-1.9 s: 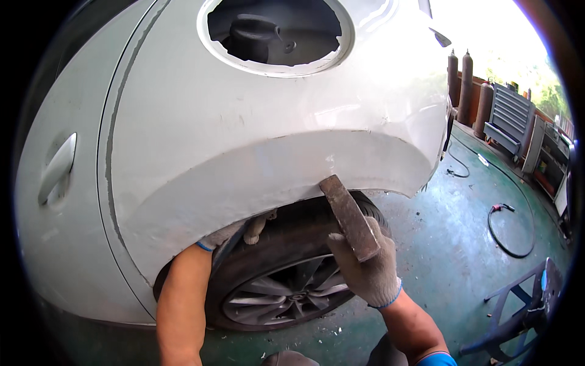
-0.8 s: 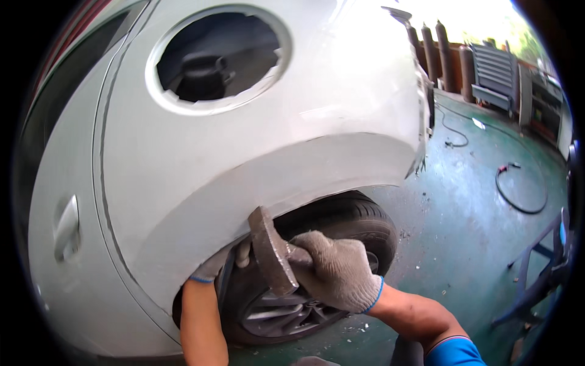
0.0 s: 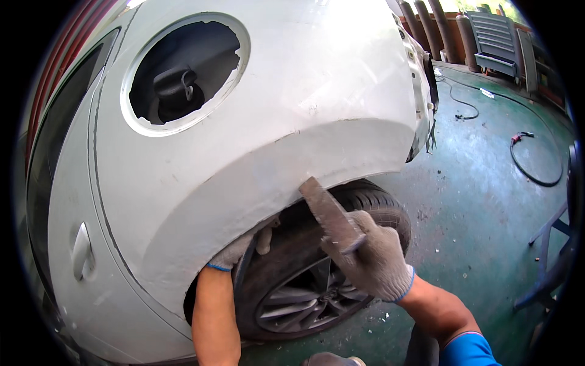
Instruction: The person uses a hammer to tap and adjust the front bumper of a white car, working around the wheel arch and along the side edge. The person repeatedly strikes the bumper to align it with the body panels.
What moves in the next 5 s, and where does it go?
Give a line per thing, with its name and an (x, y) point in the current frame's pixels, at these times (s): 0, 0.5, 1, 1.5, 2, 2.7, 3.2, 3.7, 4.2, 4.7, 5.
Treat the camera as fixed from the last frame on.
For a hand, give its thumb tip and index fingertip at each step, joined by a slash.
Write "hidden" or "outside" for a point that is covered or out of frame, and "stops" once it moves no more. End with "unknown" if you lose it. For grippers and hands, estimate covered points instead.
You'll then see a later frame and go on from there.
rusty steel body hammer: (335, 218) (381, 235) (375, 212) (357, 201) (410, 218) (368, 206) (403, 195) (377, 191) (426, 212) (397, 197) (378, 195)
long dark metal bar: (244, 263) (252, 260) (257, 260) (260, 259) (267, 258) (275, 259) (277, 263) (278, 263) (278, 265) (278, 269) (279, 271)
left hand: (276, 204)/(271, 216) (289, 199)/(284, 212) (296, 196)/(289, 208) (300, 195)/(294, 206) (309, 193)/(303, 205) (317, 190)/(311, 206) (324, 192)/(316, 205) (325, 192)/(319, 206) (324, 191)/(317, 209) (317, 196)/(311, 211) (315, 196)/(310, 207)
right hand: (330, 247)/(336, 217) (341, 249)/(350, 217) (344, 240)/(354, 219) (348, 228)/(355, 211) (357, 232)/(367, 212) (351, 229)/(360, 201) (368, 221)/(377, 201) (358, 225)/(366, 199) (373, 222)/(372, 211) (363, 230)/(367, 208) (354, 225)/(360, 199)

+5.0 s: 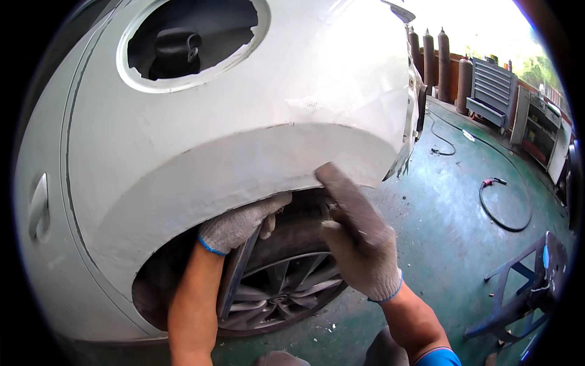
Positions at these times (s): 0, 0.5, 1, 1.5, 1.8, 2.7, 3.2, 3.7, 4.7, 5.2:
rusty steel body hammer: (353, 205) (347, 201) (375, 195) (365, 198) (347, 192) (346, 199) (400, 232) (341, 200) (353, 240) (339, 247)
long dark metal bar: (238, 265) (232, 265) (226, 268) (225, 261) (221, 260) (222, 260) (223, 265) (224, 269) stops
left hand: (288, 194)/(280, 204) (287, 199)/(280, 204) (295, 189)/(279, 207) (287, 191)/(277, 197) (285, 194)/(275, 196) (285, 191)/(271, 201) (284, 193)/(270, 203) (273, 192)/(265, 210) (269, 198)/(263, 212) (259, 200)/(259, 211)
right hand: (324, 230)/(334, 205) (316, 225)/(325, 203) (346, 210)/(346, 200) (325, 221)/(331, 208) (320, 220)/(330, 207) (320, 229)/(329, 190) (323, 240)/(336, 217) (313, 229)/(320, 205) (319, 239)/(318, 195) (293, 254)/(303, 219)

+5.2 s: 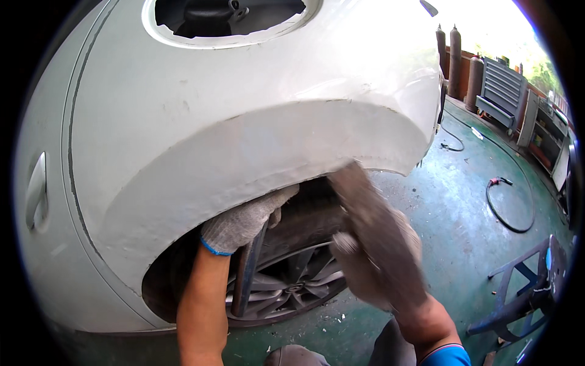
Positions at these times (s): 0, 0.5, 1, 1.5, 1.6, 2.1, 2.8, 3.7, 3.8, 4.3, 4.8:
rusty steel body hammer: (381, 233) (396, 201) (366, 212) (343, 227) (348, 210) (380, 252) (338, 208) (297, 228) (321, 231) (314, 208) (321, 258)
long dark metal bar: (250, 260) (249, 260) (240, 266) (241, 265) (242, 267) (240, 269) (244, 271) (246, 270) (241, 270) (247, 267) (241, 271)
left hand: (291, 184)/(289, 196) (291, 185)/(287, 198) (284, 188)/(281, 198) (283, 190)/(283, 198) (286, 190)/(287, 197) (284, 193)/(282, 201) (283, 192)/(287, 197) (264, 204)/(271, 187) (267, 197)/(268, 188) (274, 195)/(270, 199) (269, 200)/(261, 196)
right hand: (331, 241)/(346, 205) (334, 225)/(343, 193) (323, 243)/(340, 204) (311, 245)/(320, 212) (314, 234)/(325, 200) (312, 242)/(322, 207) (320, 226)/(319, 187) (287, 241)/(290, 211) (297, 248)/(307, 218) (303, 228)/(299, 199) (299, 255)/(293, 213)

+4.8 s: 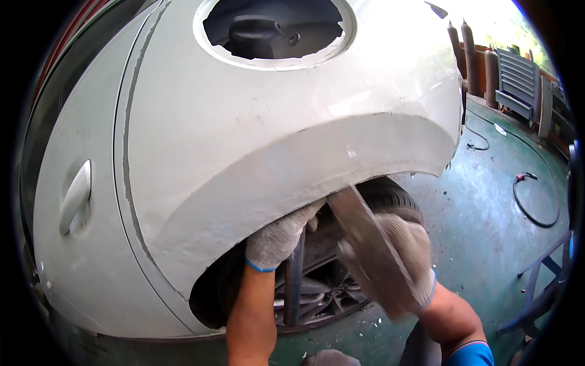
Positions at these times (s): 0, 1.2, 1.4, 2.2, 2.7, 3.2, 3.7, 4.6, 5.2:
rusty steel body hammer: (373, 252) (387, 235) (406, 254) (383, 305) (379, 296) (364, 252) (356, 242) (359, 238) (385, 241)
long dark metal bar: (294, 272) (274, 284) (279, 284) (279, 278) (279, 273) (274, 281) (273, 292) stops
left hand: (321, 204)/(312, 200) (295, 222)/(302, 219) (303, 214)/(303, 220) (267, 208)/(266, 185) (282, 221)/(280, 198) (299, 218)/(302, 216) (305, 220)/(304, 225) (308, 235)/(310, 214) (308, 226)/(308, 223)
right hand: (352, 251)/(348, 213) (344, 254)/(352, 214) (359, 280)/(366, 258) (393, 313)/(397, 301) (393, 314)/(392, 295) (353, 283)/(354, 251) (331, 267)/(338, 242) (339, 271)/(344, 251) (346, 277)/(351, 256)

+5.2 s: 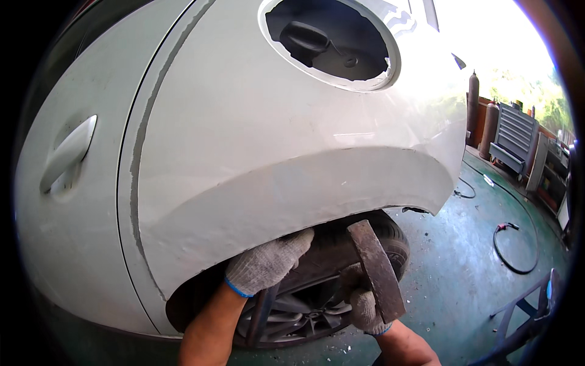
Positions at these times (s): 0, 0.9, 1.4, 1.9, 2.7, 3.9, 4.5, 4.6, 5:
rusty steel body hammer: (378, 270) (379, 270) (397, 313) (374, 290) (353, 272) (410, 243) (336, 250) (331, 286) (350, 250)
long dark metal bar: (262, 307) (247, 302) (244, 305) (246, 306) (250, 301) (261, 295) (271, 295) (263, 306) (270, 292)
left hand: (309, 245)/(308, 242) (294, 253)/(304, 235) (294, 254)/(301, 242) (293, 251)/(297, 242) (299, 240)/(293, 242) (304, 230)/(307, 233) (310, 237)/(304, 229) (299, 236)/(292, 217) (299, 225)/(295, 217)
right hand: (335, 300)/(343, 280) (344, 293)/(344, 284) (336, 307)/(340, 286) (327, 301)/(334, 283) (331, 300)/(338, 273) (378, 272)/(379, 253) (338, 276)/(347, 258) (340, 298)/(348, 271) (358, 274)/(363, 260)

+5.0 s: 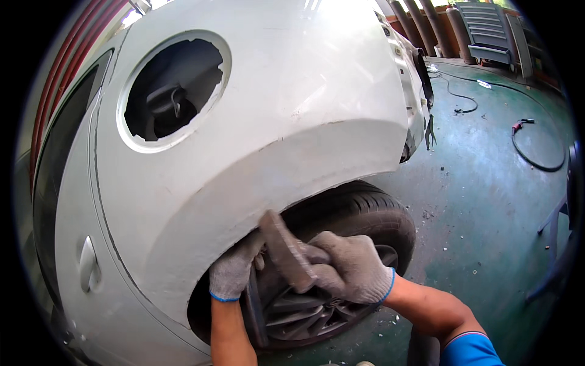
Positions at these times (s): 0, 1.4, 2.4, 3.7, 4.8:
rusty steel body hammer: (291, 252) (383, 204) (387, 208) (386, 197) (400, 201)
long dark metal bar: (254, 302) (300, 277) (300, 282) (301, 287) (300, 280)
left hand: (257, 239)/(255, 232) (329, 202)/(326, 204) (324, 217)/(327, 204) (326, 209)/(329, 202) (319, 209)/(322, 205)
right hand: (302, 274)/(316, 254) (378, 231)/(379, 221) (376, 228)/(382, 220) (369, 236)/(378, 213) (356, 236)/(366, 207)

